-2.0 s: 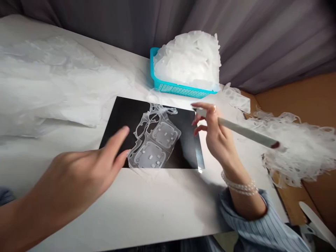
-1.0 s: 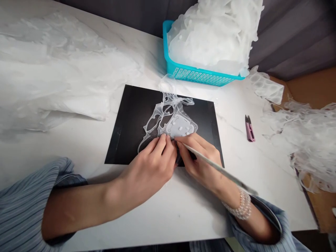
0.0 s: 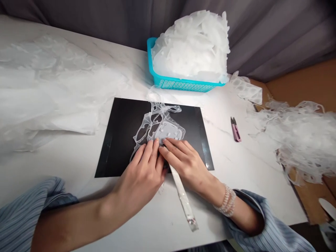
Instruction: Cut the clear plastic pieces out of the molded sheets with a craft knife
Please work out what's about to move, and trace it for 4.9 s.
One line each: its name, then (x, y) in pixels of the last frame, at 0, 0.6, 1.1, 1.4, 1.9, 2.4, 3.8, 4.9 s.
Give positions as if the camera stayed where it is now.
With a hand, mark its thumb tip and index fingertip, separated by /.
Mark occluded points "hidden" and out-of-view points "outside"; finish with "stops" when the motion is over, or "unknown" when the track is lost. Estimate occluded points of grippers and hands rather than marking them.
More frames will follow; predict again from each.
craft knife with flat pale handle: (180, 188) (302, 121) (269, 135) (274, 139) (267, 136) (268, 136) (217, 142) (223, 130)
clear studded plastic piece: (169, 133) (240, 114) (204, 140) (205, 142) (197, 142) (196, 140) hidden hidden
clear studded plastic piece: (160, 170) (160, 170) (160, 170) (160, 170) (160, 170) (160, 170) (155, 164) (191, 138)
clear molded plastic sheet webbing: (156, 124) (156, 124) (156, 124) (156, 124) (156, 124) (156, 124) (159, 143) (164, 141)
left hand: (164, 165)/(162, 148) (168, 165)/(167, 147) (187, 141)/(204, 138) (183, 142)/(200, 141) (179, 138)/(197, 137) (180, 136)/(193, 133) (171, 117)/(169, 122) (149, 117)/(152, 105)
right hand: (165, 159)/(157, 151) (268, 114)/(263, 111) (247, 133)/(237, 129) (250, 136)/(241, 137) (242, 134)/(230, 131) (243, 135)/(231, 130) (201, 127)/(209, 134) (203, 122)/(215, 120)

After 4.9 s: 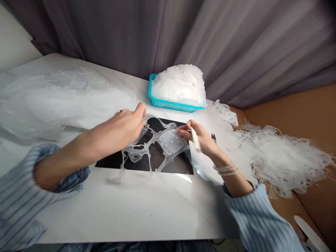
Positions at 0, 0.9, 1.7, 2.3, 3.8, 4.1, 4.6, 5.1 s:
craft knife with flat pale handle: (195, 138) (184, 144) (182, 148) (181, 147) (193, 163) (178, 176) (177, 174) (168, 179)
clear molded plastic sheet webbing: (152, 143) (157, 137) stops
left hand: (143, 122)/(146, 116) (154, 163)/(160, 149) (152, 165)/(162, 150) (154, 165)/(161, 151) (156, 165)/(160, 150) (155, 163)/(158, 149) stops
right hand: (181, 131)/(191, 131) (164, 143)/(161, 147) (163, 147)/(162, 151) (162, 145)/(161, 150) (170, 152)/(165, 146) (164, 157)/(159, 150) (163, 157)/(158, 151) (161, 159)/(155, 150)

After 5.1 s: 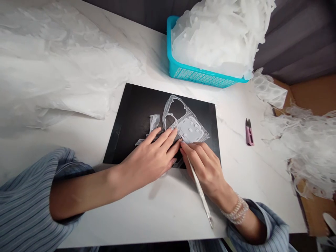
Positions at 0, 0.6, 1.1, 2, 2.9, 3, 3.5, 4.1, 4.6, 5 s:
craft knife with flat pale handle: (198, 184) (194, 187) (187, 183) (186, 179) (317, 152) outside (288, 163) (254, 171) (261, 141) (296, 166)
clear studded plastic piece: (191, 130) (191, 130) (191, 130) (191, 130) (247, 129) (256, 125) (191, 144) (196, 146) (204, 150) (205, 152)
clear molded plastic sheet webbing: (175, 122) (175, 122) (175, 122) (175, 122) (175, 122) (175, 122) (178, 120) (179, 119) (192, 121) (192, 121)
left hand: (175, 157)/(177, 141) (173, 157)/(176, 141) (174, 157)/(177, 141) (176, 153)/(177, 138) (188, 154)/(188, 138) (221, 144)/(212, 141) (217, 145)/(210, 129) (225, 152)/(218, 132) (237, 156)/(228, 135) (237, 152)/(239, 140)
right hand: (185, 154)/(178, 143) (183, 152)/(180, 145) (185, 151)/(180, 141) (181, 147)/(173, 137) (294, 135)/(293, 128) (300, 134)/(288, 123) (281, 130)/(234, 131) (223, 152)/(218, 156) (247, 135)/(237, 125) (227, 160)/(213, 148)

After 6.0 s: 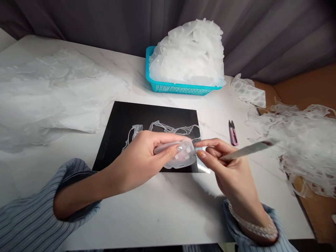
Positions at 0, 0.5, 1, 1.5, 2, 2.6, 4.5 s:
craft knife with flat pale handle: (242, 152) (269, 172) (264, 170) (267, 160) (256, 151) (266, 155) (230, 151)
clear studded plastic piece: (177, 153) (181, 174) (181, 176) (184, 162) (190, 154) (191, 160) (182, 143)
left hand: (182, 147)/(193, 141) (187, 167)/(187, 179) (193, 165)/(201, 175) (187, 160)/(202, 150) (184, 174)/(201, 144) (178, 165)/(196, 150) (179, 144)/(186, 127)
right hand: (196, 149)/(194, 147) (195, 162)/(195, 158) (199, 161)/(200, 160) (207, 154)/(207, 152) (208, 146)/(208, 153) (213, 152)/(205, 140) (200, 155)/(193, 154)

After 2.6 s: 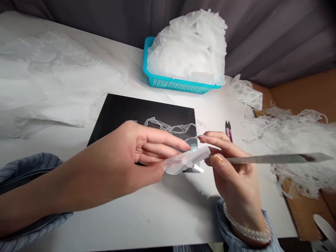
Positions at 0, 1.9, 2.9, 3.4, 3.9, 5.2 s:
craft knife with flat pale handle: (268, 159) (229, 152) (259, 175) (278, 184) (254, 125) (248, 157)
pink thread snips: (229, 132) (229, 132) (229, 132) (229, 132) (229, 132) (215, 157)
clear studded plastic piece: (187, 160) (177, 143) (179, 142) (180, 147) (167, 154) (170, 157)
left hand: (172, 166)/(193, 150) (174, 143)/(183, 125) (175, 152)/(184, 130) (174, 157)/(182, 140) (170, 154)/(175, 148) (182, 157)/(187, 157)
right hand: (210, 153)/(203, 139) (196, 155)/(189, 154) (197, 155)/(193, 152) (198, 157)/(196, 154) (237, 127)/(234, 131) (218, 155)/(194, 155)

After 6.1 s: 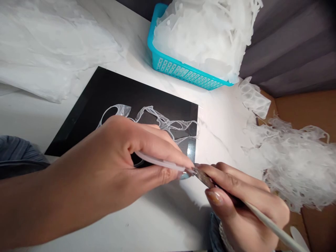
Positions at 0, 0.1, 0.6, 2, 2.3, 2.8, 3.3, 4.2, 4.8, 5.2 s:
craft knife with flat pale handle: (268, 223) (268, 222) (267, 223) (268, 209) (268, 214) (268, 214) (266, 216) (263, 219) (265, 218) (254, 138)
pink thread snips: (214, 185) (214, 185) (214, 185) (211, 182) (210, 184) (211, 184) (210, 184) (209, 186) (210, 184) (240, 135)
left hand: (188, 168)/(215, 179) (189, 167)/(216, 178) (191, 168)/(209, 180) (188, 164)/(192, 185) (185, 165)/(189, 184) (185, 166)/(186, 183) (185, 167)/(191, 182) (186, 168)/(185, 184) (186, 168)/(186, 185) (183, 157)/(187, 149)
right hand: (199, 186)/(191, 168) (198, 187)/(191, 167) (198, 188)/(194, 167) (199, 182)/(193, 174) (195, 180)/(188, 175) (196, 182)/(190, 173) (194, 183)/(189, 172) (195, 186)/(192, 168) (199, 185)/(196, 172) (238, 137)/(234, 133)

